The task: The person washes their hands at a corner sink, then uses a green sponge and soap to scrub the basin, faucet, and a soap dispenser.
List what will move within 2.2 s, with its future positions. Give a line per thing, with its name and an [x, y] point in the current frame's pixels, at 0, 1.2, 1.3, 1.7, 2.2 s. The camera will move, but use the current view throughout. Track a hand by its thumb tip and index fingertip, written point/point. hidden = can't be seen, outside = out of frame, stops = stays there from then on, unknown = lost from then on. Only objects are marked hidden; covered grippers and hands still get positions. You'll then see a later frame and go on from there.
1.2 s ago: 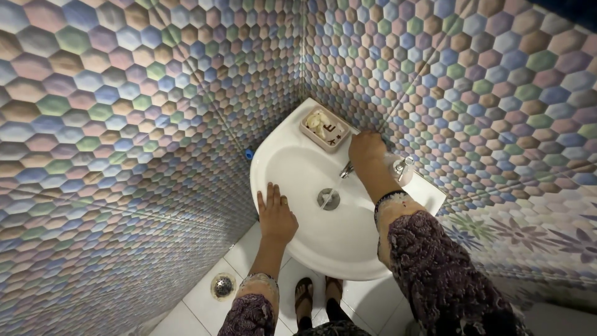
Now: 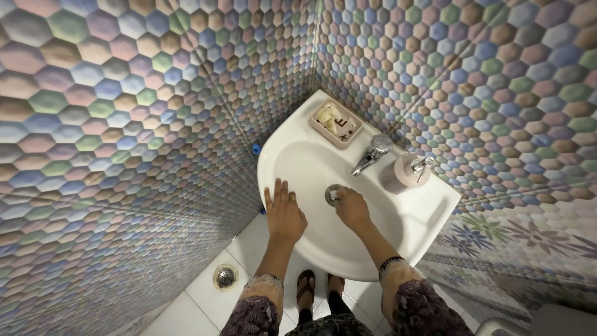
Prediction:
right hand: [338, 203]/[336, 199] [325, 197]/[325, 192] [323, 199]/[323, 196] [328, 214]/[331, 209] [319, 247]/[324, 247]

